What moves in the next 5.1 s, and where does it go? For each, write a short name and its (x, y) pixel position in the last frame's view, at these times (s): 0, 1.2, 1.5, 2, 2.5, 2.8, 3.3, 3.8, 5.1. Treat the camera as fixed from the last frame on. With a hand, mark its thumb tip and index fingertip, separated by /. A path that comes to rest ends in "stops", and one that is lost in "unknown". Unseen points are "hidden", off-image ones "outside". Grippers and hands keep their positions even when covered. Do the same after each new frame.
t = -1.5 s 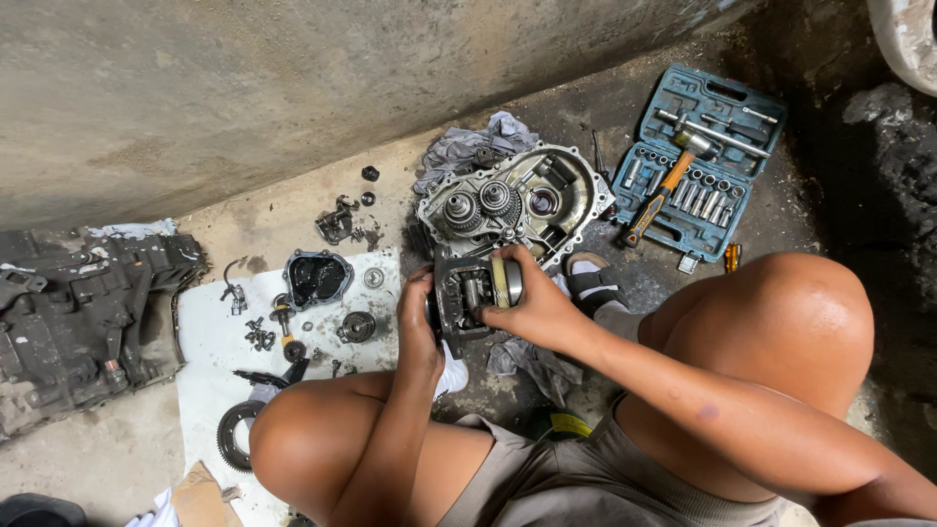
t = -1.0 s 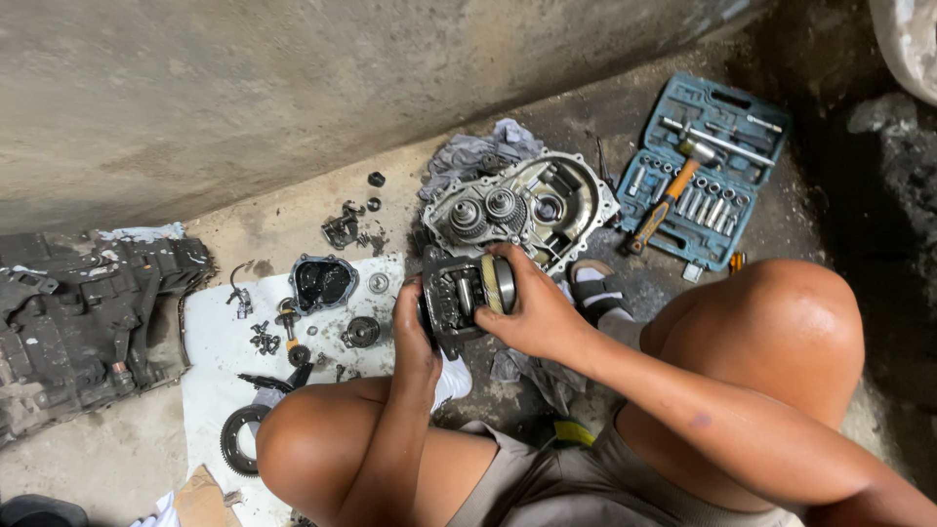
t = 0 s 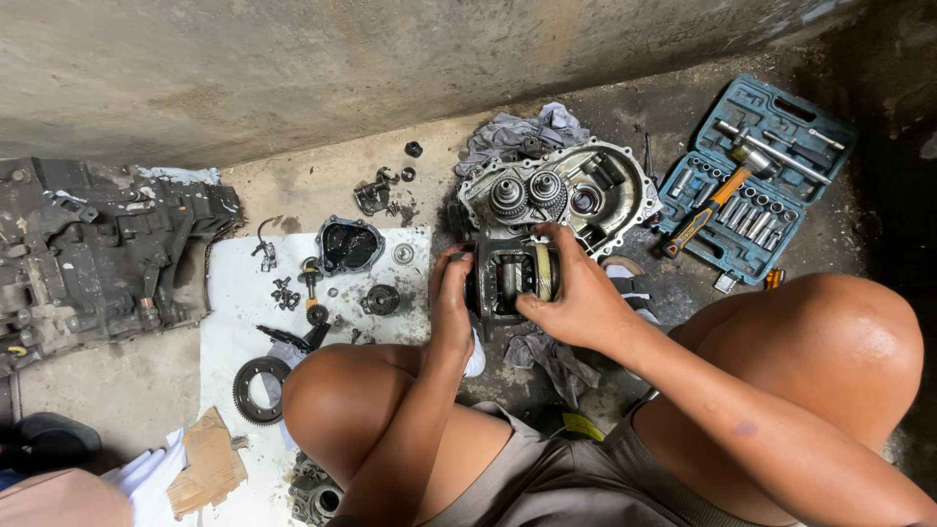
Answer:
metal differential assembly with yellowish gear ring: (512, 277) (506, 284) (510, 277) (511, 275) (520, 287) (522, 273) (530, 275) (518, 264) (517, 256)
left hand: (460, 262)/(465, 249) (457, 264)/(477, 253) (458, 262)/(480, 252) (457, 261)/(476, 255) (476, 267)/(483, 256) (474, 259)/(487, 256) (486, 262)/(485, 248) (462, 247)/(490, 241) (464, 242)/(472, 229)
right hand: (523, 297)/(539, 227) (515, 295)/(533, 248) (525, 291)/(544, 232) (524, 287)/(542, 233) (535, 275)/(544, 246) (539, 291)/(550, 227) (545, 263)/(558, 216) (532, 286)/(552, 209) (529, 279)/(553, 196)

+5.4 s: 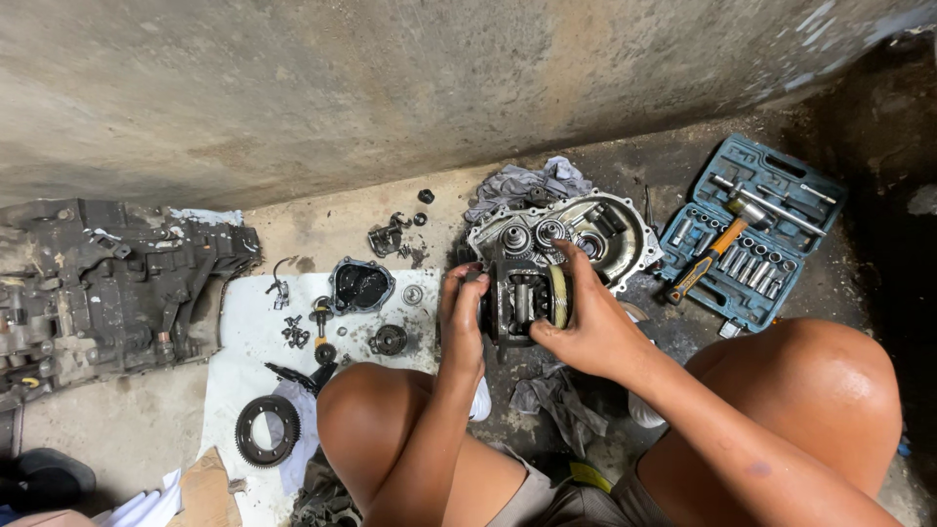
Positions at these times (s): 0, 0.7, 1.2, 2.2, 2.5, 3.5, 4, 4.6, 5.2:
metal differential assembly with yellowish gear ring: (526, 300) (518, 293) (515, 294) (519, 294) (518, 290) (521, 298) (519, 286) (504, 296) (515, 296)
left hand: (477, 282)/(476, 266) (465, 281)/(465, 260) (469, 284)/(464, 259) (469, 279)/(468, 257) (466, 280)/(467, 257) (479, 284)/(473, 259) (460, 279)/(479, 269) (438, 278)/(458, 276) (448, 276)/(474, 265)
right hand: (535, 324)/(561, 237) (538, 318)/(553, 247) (529, 282)/(554, 247) (537, 317)/(555, 241) (536, 300)/(553, 247) (538, 285)/(552, 244) (523, 306)/(550, 233) (559, 278)/(543, 266) (577, 256)/(544, 264)

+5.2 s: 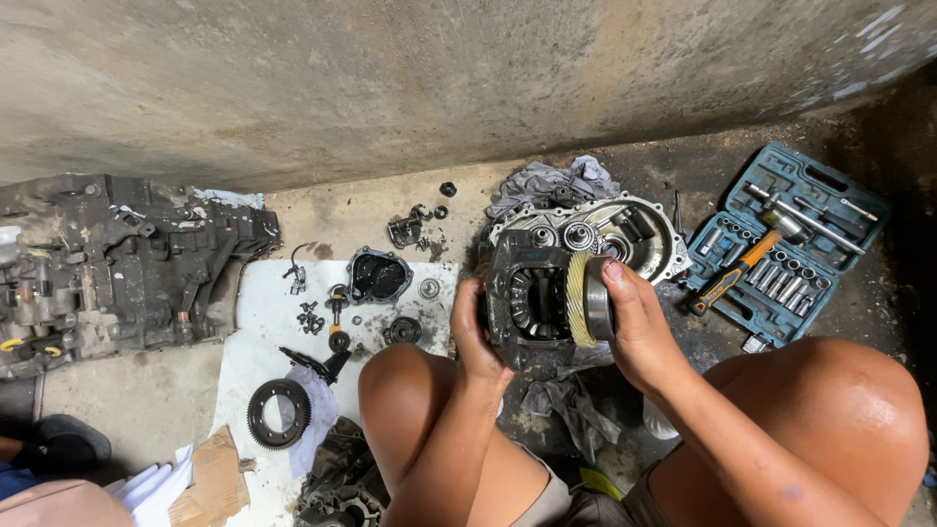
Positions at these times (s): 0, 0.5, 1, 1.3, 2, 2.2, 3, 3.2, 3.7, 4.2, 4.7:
metal differential assembly with yellowish gear ring: (543, 302) (541, 300) (552, 301) (563, 301) (561, 305) (560, 306) (557, 310) (559, 308) (560, 310) (562, 308) (573, 298)
left hand: (474, 276)/(501, 267) (476, 278)/(502, 269) (489, 280)/(507, 255) (500, 284)/(508, 258) (503, 286)/(514, 261) (500, 283)/(513, 259) (500, 283)/(518, 263) (501, 285)/(515, 261) (501, 283)/(517, 263) (522, 278)/(519, 259) (616, 370)/(577, 231)

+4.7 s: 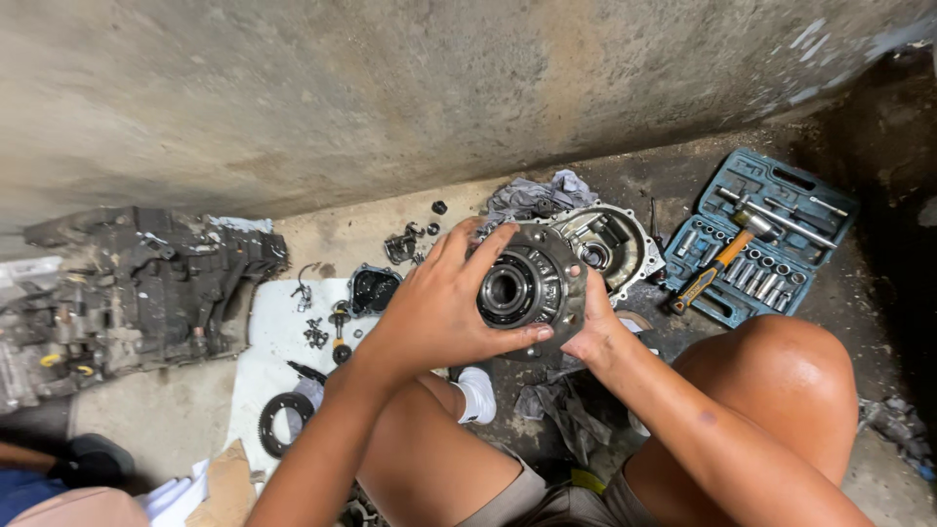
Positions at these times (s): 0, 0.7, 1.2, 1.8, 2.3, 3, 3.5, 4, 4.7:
metal differential assembly with yellowish gear ring: (524, 287) (497, 282) (510, 369) (331, 290) (292, 321) (248, 374) (262, 373) stops
left hand: (547, 340)/(508, 222) (502, 341)/(498, 239) (518, 427)/(524, 327) (365, 349)/(308, 259) (320, 331)/(265, 302) (265, 364)/(223, 376) (276, 361)/(243, 373) (281, 358)/(236, 367) (322, 324)/(285, 321)
right hand: (562, 257)/(526, 259) (523, 244)/(489, 251) (525, 315)/(498, 316) (589, 287)/(551, 302) (648, 277)/(615, 295) unknown

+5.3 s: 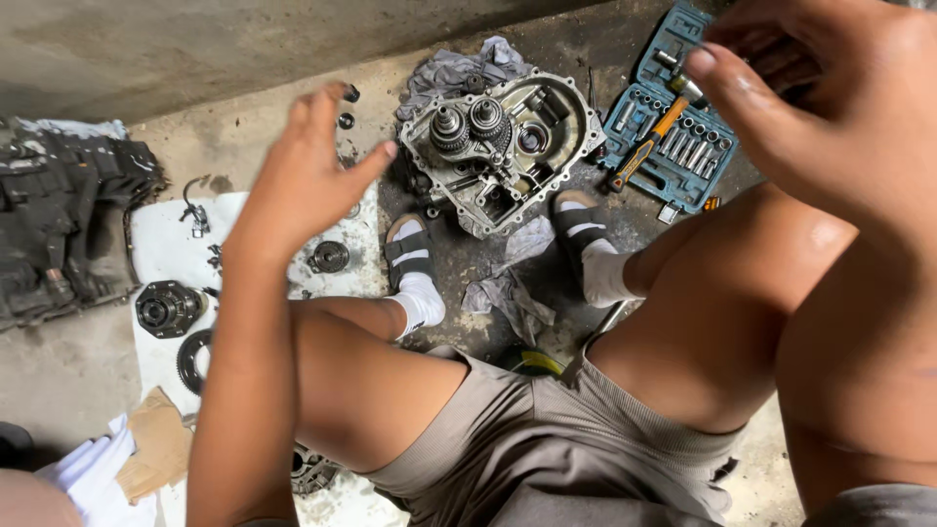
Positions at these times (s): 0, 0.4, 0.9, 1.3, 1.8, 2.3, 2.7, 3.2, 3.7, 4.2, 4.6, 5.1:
steel transmission gear shaft cluster: (468, 127) (468, 127) (468, 127) (468, 134) (477, 133) (477, 134) (475, 139) (479, 122) (467, 120) (480, 124) (486, 126) (487, 120)
left hand: (390, 148)/(336, 88) (439, 171)/(394, 128) (431, 118)/(406, 111) (468, 124)/(451, 119) (482, 144)/(471, 106) (481, 143)/(472, 111) (473, 152)/(465, 124) (496, 129)/(488, 105) (400, 82)/(418, 108) (475, 163)/(477, 101) (484, 161)/(482, 124) (481, 164)/(479, 126)
right hand: (707, 59)/(722, 45) (558, 46)/(567, 62) (544, 134)/(537, 138) (507, 107)/(502, 130) (500, 121)/(498, 125) (501, 123)/(502, 128) (505, 119)/(499, 129) (505, 104)/(492, 117) (518, 65)/(515, 84) (495, 81)/(495, 119) (499, 72)/(494, 120) (509, 59)/(499, 110)

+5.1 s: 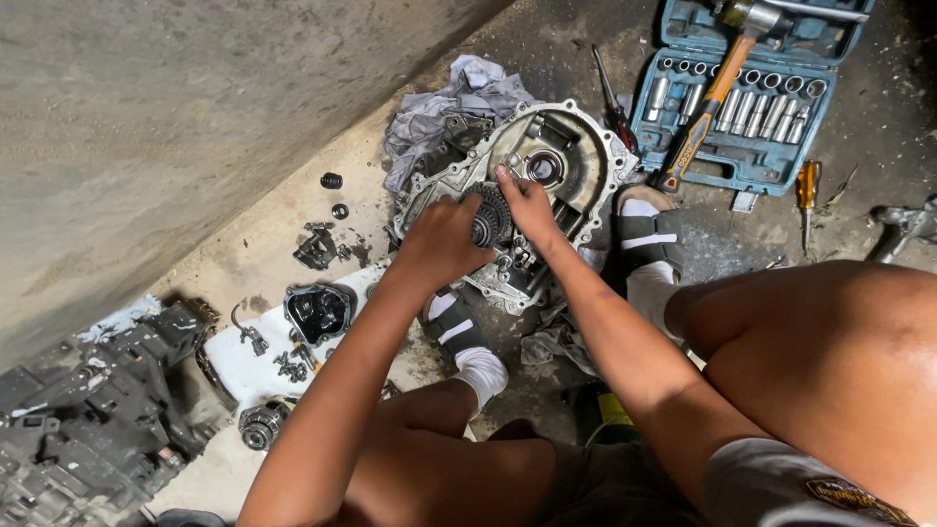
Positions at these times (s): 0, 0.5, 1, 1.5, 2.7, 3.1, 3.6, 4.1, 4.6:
steel transmission gear shaft cluster: (477, 217) (482, 217) (482, 218) (483, 218) (483, 220) (483, 219) (484, 218) (478, 224) (468, 237)
left hand: (489, 258)/(473, 210) (490, 257)/(477, 207) (489, 253)/(474, 196) (484, 258)/(472, 193) (481, 256)/(471, 209) (484, 256)/(471, 210) (481, 254)/(470, 208) (487, 264)/(462, 218) (473, 275)/(447, 219)
right hand: (479, 139)/(489, 188) (493, 152)/(491, 183) (510, 232)/(515, 215) (504, 244)/(513, 230) (519, 235)/(514, 237) (519, 236)/(517, 242) (515, 240)/(519, 240) (528, 221)/(521, 222) (495, 184)/(492, 200)

